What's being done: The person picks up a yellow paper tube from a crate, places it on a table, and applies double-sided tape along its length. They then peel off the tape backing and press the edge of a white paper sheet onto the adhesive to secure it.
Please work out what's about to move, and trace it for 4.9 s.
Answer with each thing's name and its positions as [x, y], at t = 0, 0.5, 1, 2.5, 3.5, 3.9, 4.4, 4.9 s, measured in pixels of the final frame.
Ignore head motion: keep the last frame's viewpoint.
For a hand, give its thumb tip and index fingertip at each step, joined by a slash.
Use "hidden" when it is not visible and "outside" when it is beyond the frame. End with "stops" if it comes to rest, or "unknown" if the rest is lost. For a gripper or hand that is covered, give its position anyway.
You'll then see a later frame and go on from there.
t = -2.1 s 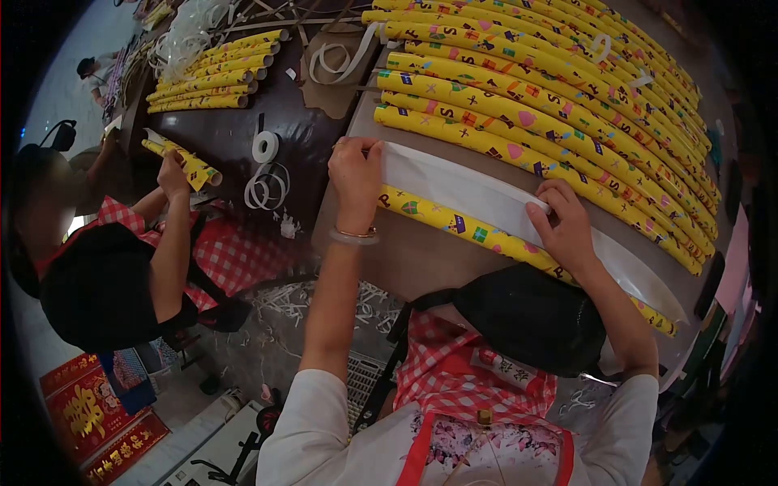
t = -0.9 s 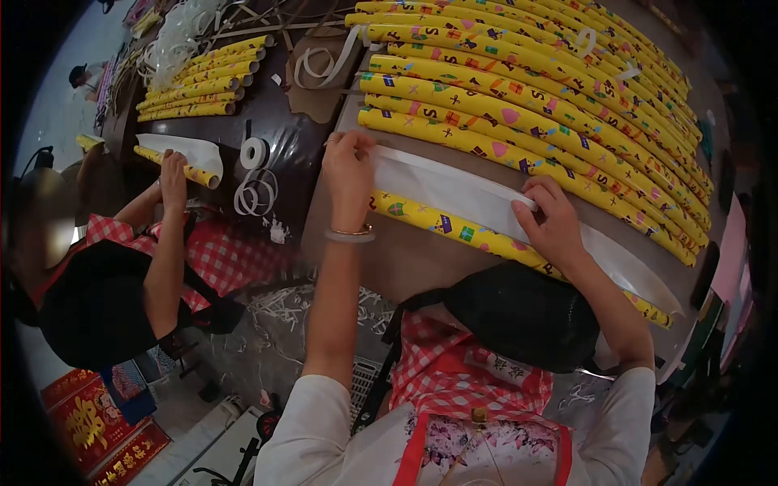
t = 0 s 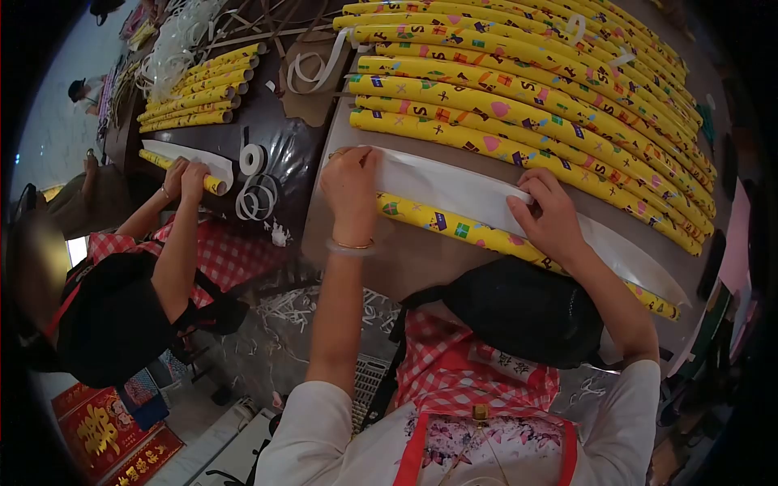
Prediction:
left hand: [375, 153]/[364, 146] [381, 158]/[373, 151] [389, 162]/[373, 151] [399, 171]/[370, 151] [402, 168]/[369, 149] [401, 169]/[368, 149] [397, 170]/[369, 149] [405, 165]/[367, 150]

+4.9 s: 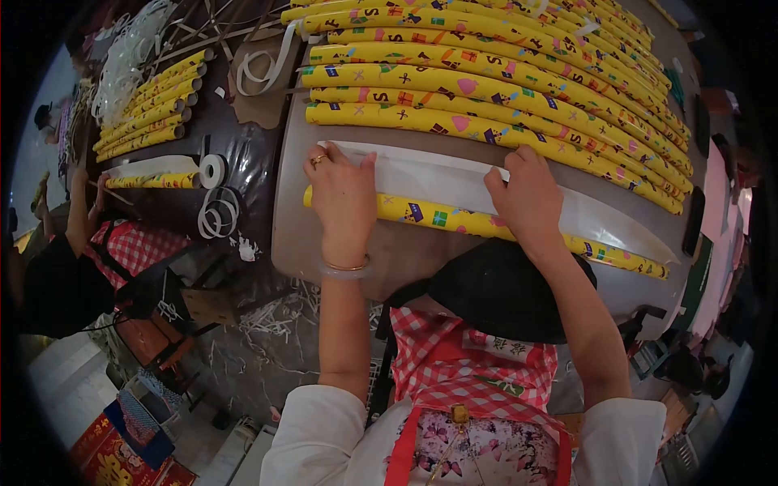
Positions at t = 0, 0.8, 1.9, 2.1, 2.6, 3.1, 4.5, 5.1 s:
white double-sided tape roll: [504, 175] [502, 174] [499, 173] [498, 172] [496, 171] [494, 171] [488, 171] [501, 173]
left hand: [370, 157]/[328, 146] [378, 161]/[325, 143] [377, 161]/[323, 144] [378, 157]/[327, 146] [377, 160]/[324, 147] [376, 154]/[327, 156] [421, 160]/[410, 154] [425, 151]/[419, 147]

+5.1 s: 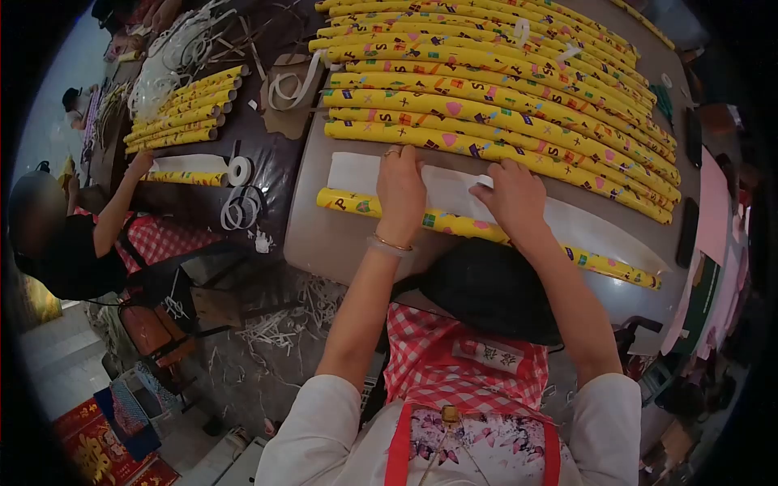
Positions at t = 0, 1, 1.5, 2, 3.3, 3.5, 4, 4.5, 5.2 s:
white double-sided tape roll: [485, 182] [495, 190] [542, 208] [583, 217] [578, 215] stops
left hand: [420, 163]/[414, 159] [464, 172]/[454, 169] stops
right hand: [477, 191]/[492, 182] [491, 204]/[504, 190] [529, 212]/[546, 205] [573, 214]/[575, 215] [571, 211]/[580, 211] stops

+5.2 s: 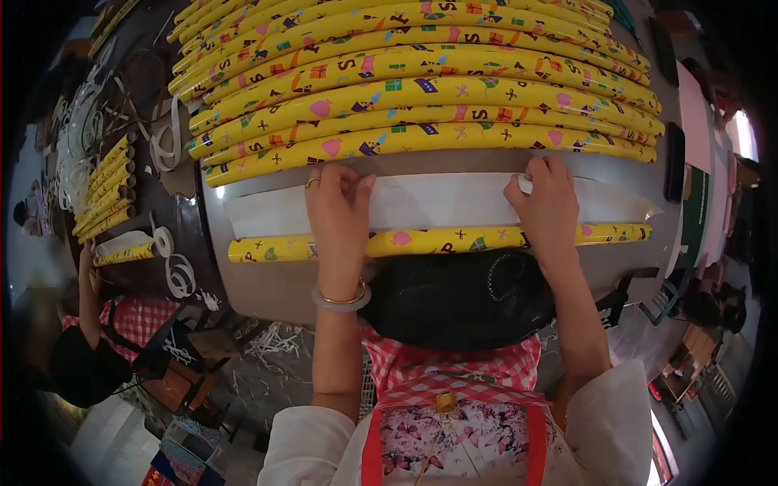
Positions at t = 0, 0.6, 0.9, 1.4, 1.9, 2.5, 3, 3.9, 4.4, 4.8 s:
white double-sided tape roll: [525, 185] [519, 181] [517, 181] [508, 183] [553, 190] [609, 193] [625, 192] [620, 191] stops
left hand: [370, 181]/[353, 182] [388, 177]/[353, 177] [382, 181]/[355, 177] [503, 176]/[497, 167] stops
right hand: [517, 184]/[530, 176] [512, 182]/[528, 169] [513, 188]/[527, 171] [512, 187]/[527, 171] [548, 207]/[563, 190] [599, 189]/[610, 192] [613, 190]/[626, 188] [607, 184]/[622, 185] stops

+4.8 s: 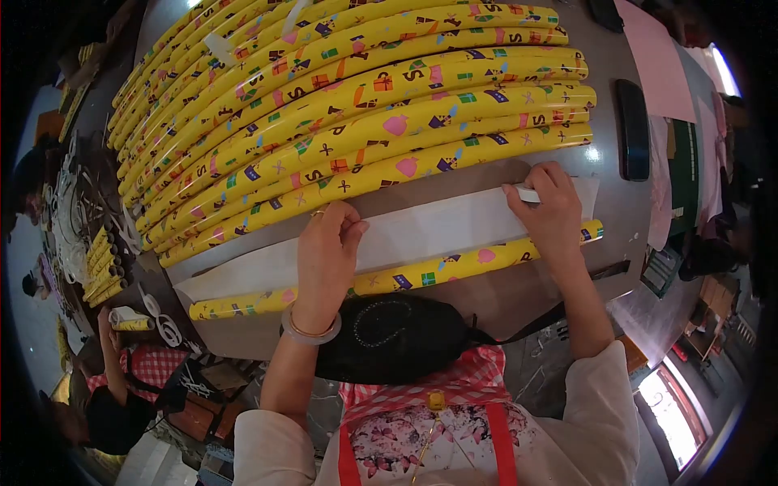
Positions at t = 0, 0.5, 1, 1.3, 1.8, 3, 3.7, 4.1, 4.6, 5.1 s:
white double-sided tape roll: [528, 194] [522, 197] [515, 194] [519, 195] [535, 195] [599, 182] [596, 183] [593, 183] stops
left hand: [363, 226]/[353, 223] [363, 227]/[355, 223] [482, 201]/[475, 195] [491, 189]/[481, 185] stops
right hand: [513, 190]/[530, 187] [511, 194]/[529, 187] [511, 195]/[528, 187] [511, 196]/[529, 185] [527, 206]/[546, 193] [586, 182]/[599, 178] [582, 181]/[598, 178] stops

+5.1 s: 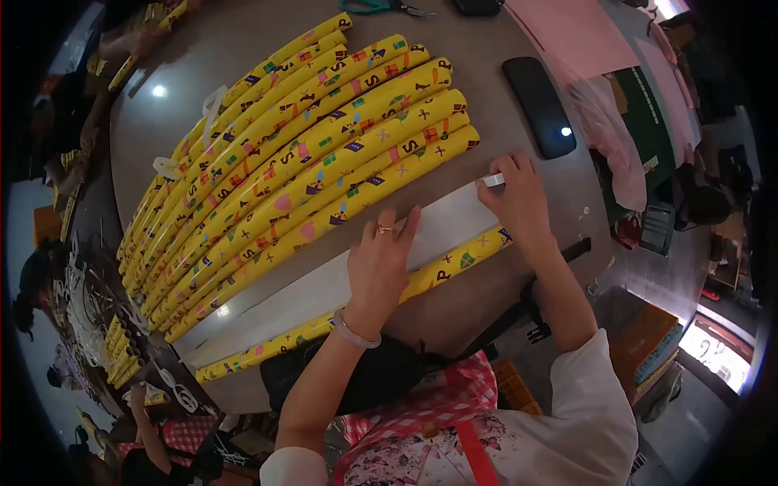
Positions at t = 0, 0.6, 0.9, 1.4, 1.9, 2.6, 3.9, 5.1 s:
white double-sided tape roll: [494, 181] [496, 179] [500, 183] [513, 189] [529, 178] [528, 170] [529, 176] [529, 177]
left hand: [395, 256]/[411, 212] [398, 269]/[414, 214] [442, 209]/[457, 180] [483, 188]/[485, 172] [488, 189]/[487, 184] [489, 190]/[488, 184] [509, 187]/[507, 179] [506, 186]/[503, 182]
right hand: [484, 186]/[495, 172] [488, 187]/[504, 173] [492, 194]/[506, 177] [512, 207]/[523, 192] [522, 191]/[536, 184] [521, 185]/[534, 177] [525, 194]/[533, 184] [523, 194]/[534, 182]

